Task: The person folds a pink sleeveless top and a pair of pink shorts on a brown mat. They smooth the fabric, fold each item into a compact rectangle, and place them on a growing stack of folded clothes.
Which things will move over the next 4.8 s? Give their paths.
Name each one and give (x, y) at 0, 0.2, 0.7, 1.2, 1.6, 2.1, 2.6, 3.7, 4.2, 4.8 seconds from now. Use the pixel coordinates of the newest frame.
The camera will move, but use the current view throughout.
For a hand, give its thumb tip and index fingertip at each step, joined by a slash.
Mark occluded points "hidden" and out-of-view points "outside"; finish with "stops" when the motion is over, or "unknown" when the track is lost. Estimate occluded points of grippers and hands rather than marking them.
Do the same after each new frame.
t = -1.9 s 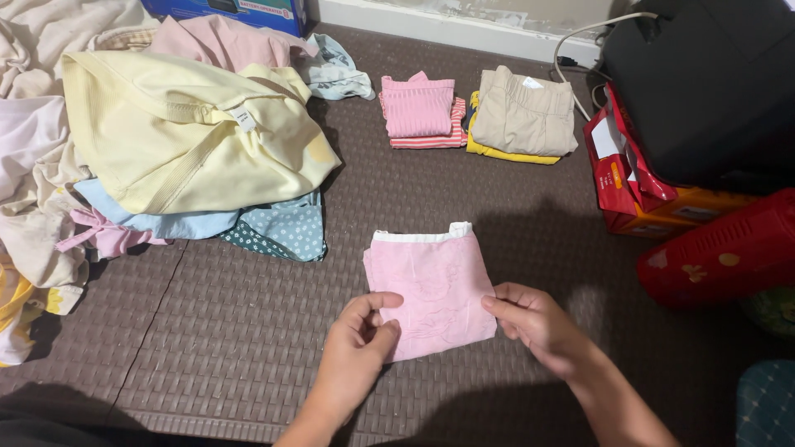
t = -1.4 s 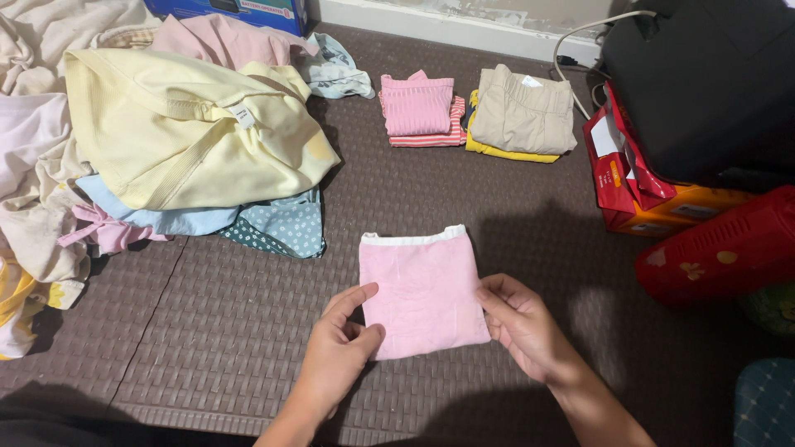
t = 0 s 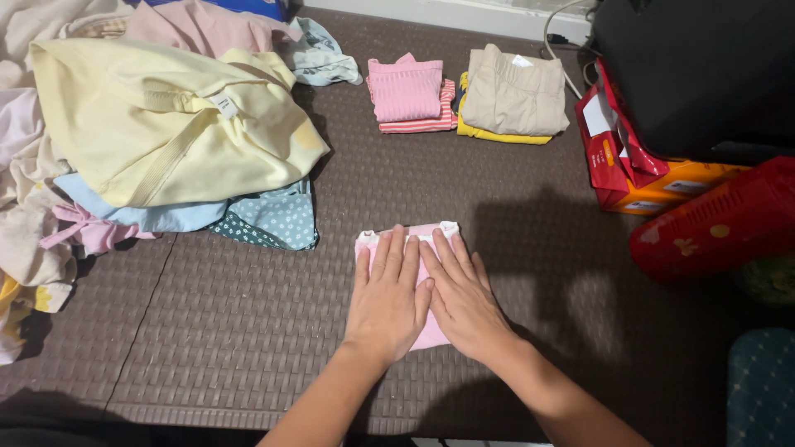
pink sleeveless top with white trim: (420, 283) (418, 283) (423, 272) (438, 108) (441, 25) (436, 35) (434, 47) (427, 23) (407, 47) (407, 47)
pale yellow garment: (180, 122) (180, 122) (180, 122) (180, 122) (180, 122) (180, 122) (180, 122) (180, 122) (195, 133) (237, 178)
left hand: (429, 281)/(413, 235) (421, 282)/(400, 237) (401, 265)/(351, 227) (405, 100)/(380, 85) (408, 12)/(410, 16) (418, 22)/(409, 27) (417, 32)/(409, 39) (411, 62)/(398, 55) (280, 131)/(273, 107) (199, 84)/(173, 58)
right hand: (433, 286)/(426, 245) (424, 286)/(426, 244) (444, 259)/(447, 245) (476, 127)/(465, 120) (472, 18)/(462, 7) (454, 25)/(453, 20) (449, 41)/(455, 34) (438, 50)/(439, 28) (352, 104)/(346, 88) (290, 131)/(275, 105)

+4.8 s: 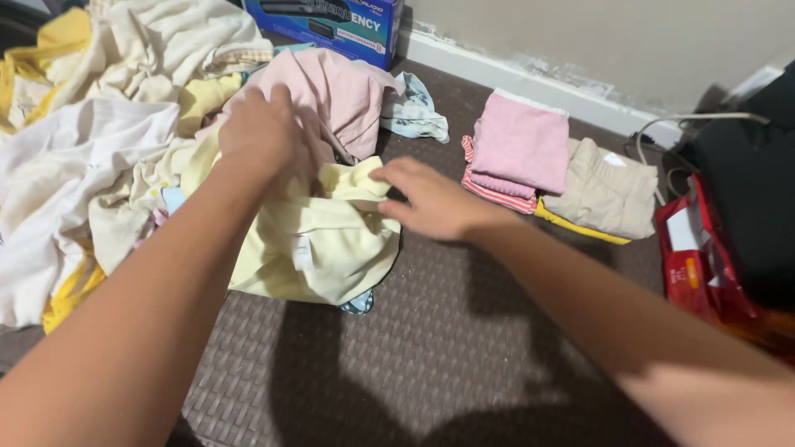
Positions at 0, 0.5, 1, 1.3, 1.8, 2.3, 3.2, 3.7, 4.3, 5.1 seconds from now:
pale pink shorts: (325, 99) (315, 90) (318, 97) (300, 42) (319, 16) (405, 158) (388, 236) (462, 195) (483, 198) (490, 172)
left hand: (300, 134)/(282, 101) (298, 133)/(280, 95) (276, 83)/(256, 77) outside outside outside (351, 267)/(305, 230) (409, 231)/(422, 165) (612, 55)/(619, 10) (551, 33)/(529, 36)
right hand: (384, 209)/(374, 176) (371, 175)/(357, 149) (349, 179)/(341, 146) (327, 149)/(373, 74) (459, 112)/(542, 14) (723, 157)/(652, 132) (426, 375)/(427, 319) (578, 191)/(569, 159) outside outside/(774, 136)

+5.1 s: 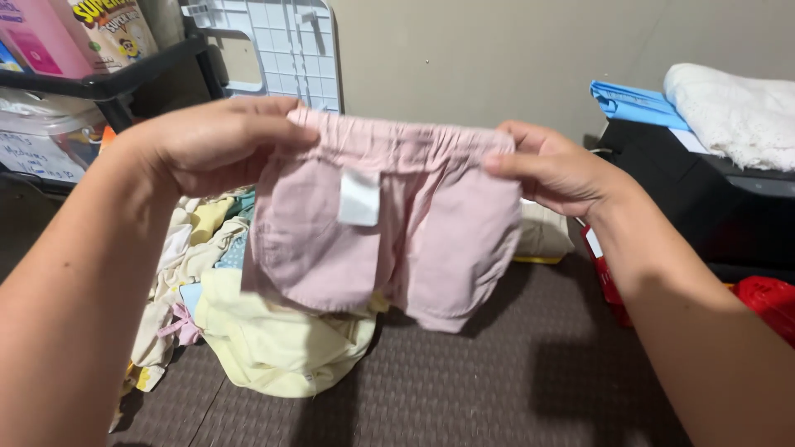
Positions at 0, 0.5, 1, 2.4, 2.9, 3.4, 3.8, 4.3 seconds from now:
pale pink shorts: (388, 217) (372, 270) (361, 270) (365, 280) (381, 208) (336, 270) (352, 262) (417, 257)
left hand: (312, 134)/(312, 136) (298, 184)/(305, 172) (309, 206)/(307, 181) (394, 237)/(399, 232) (401, 234)/(405, 230) (412, 239)/(414, 238) (419, 239)/(422, 242) (411, 198)/(425, 207)
right hand: (485, 162)/(481, 151) (455, 168)/(449, 149) (431, 200)/(417, 179) (330, 210)/(322, 176) (284, 279)/(259, 242) (361, 255)/(328, 197) (372, 230)/(338, 190) (494, 193)/(485, 186)

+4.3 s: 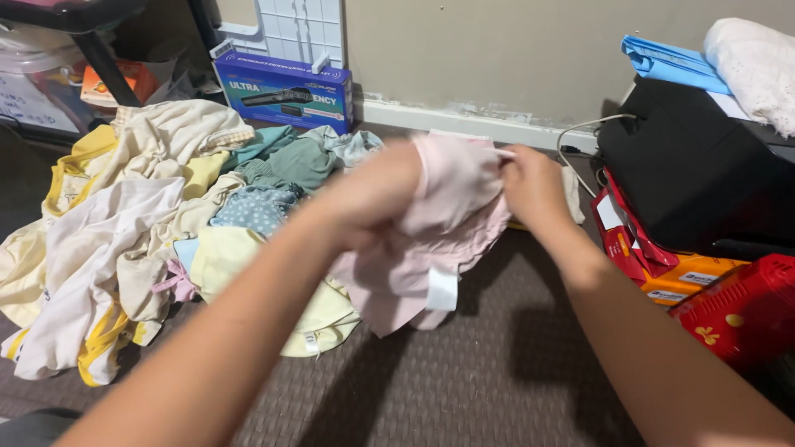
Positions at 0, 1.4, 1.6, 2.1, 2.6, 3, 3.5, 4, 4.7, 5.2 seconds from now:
pale pink shorts: (429, 230) (398, 280) (389, 294) (412, 201) (397, 210) (397, 258) (375, 149) (348, 152) (412, 190) (410, 159)
left hand: (428, 165)/(443, 176) (423, 183)/(435, 175) (427, 176)/(440, 163) (281, 244)/(285, 234) (236, 255)/(227, 257) (409, 215)/(419, 199) (409, 151)/(408, 140) (416, 141)/(419, 133) (402, 106)/(416, 100) (245, 106)/(256, 94)
right hand: (510, 161)/(501, 153) (419, 239)/(405, 240) (416, 273)/(399, 262) (521, 151)/(499, 146) (526, 127)/(506, 127) (404, 155)/(416, 140) (340, 229)/(349, 210) (324, 253)/(323, 220) (464, 98)/(450, 110) (586, 68)/(549, 72)

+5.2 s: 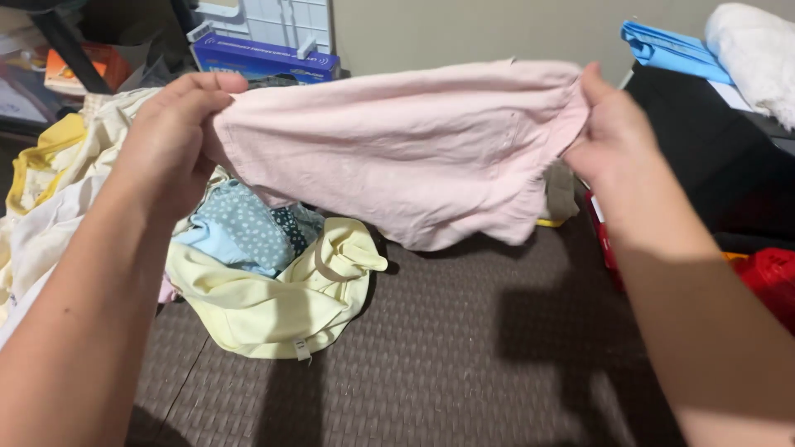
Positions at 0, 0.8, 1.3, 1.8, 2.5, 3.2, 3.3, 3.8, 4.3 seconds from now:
pale pink shorts: (404, 155) (444, 186) (473, 216) (499, 239) (481, 233) (348, 202) (358, 193) (351, 213) (453, 210)
left hand: (228, 94)/(240, 81) outside outside outside (450, 92)/(445, 122) outside outside (224, 10)/(260, 40) (373, 52)/(415, 46)
right hand: (589, 65)/(550, 67) (460, 16)/(435, 62) outside/(462, 29) (555, 26)/(526, 71) (501, 50)/(470, 84) (423, 162)/(395, 126) (421, 127)/(402, 90) (512, 77)/(454, 97) (508, 62)/(500, 87)

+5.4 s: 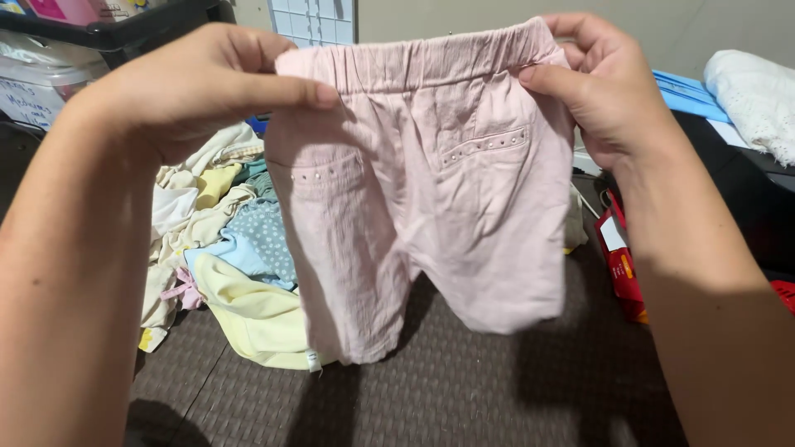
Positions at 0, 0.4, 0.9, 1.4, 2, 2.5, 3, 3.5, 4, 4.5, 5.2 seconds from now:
pale pink shorts: (416, 186) (430, 207) (409, 198) (402, 189) (420, 229) (403, 235) (458, 123) (406, 320) (406, 338) (402, 353) (399, 354)
left hand: (321, 100)/(335, 96) (445, 124)/(438, 106) outside/(413, 3) (314, 42)/(336, 55) (294, 208)/(314, 189) (293, 201)/(303, 176) (310, 90)/(325, 55) (342, 361)/(339, 369) (312, 388)/(323, 387) (327, 390)/(321, 382) (307, 297)/(313, 304)
right hand: (525, 77)/(525, 31) (469, 80)/(452, 44) (491, 167)/(476, 178) (535, 182)/(507, 179) (619, 180)/(620, 152) (558, 218)/(547, 179) (698, 114)/(691, 109) (541, 343)/(526, 325) (552, 383)/(537, 351) (546, 358)/(535, 348) (513, 288)/(509, 276)

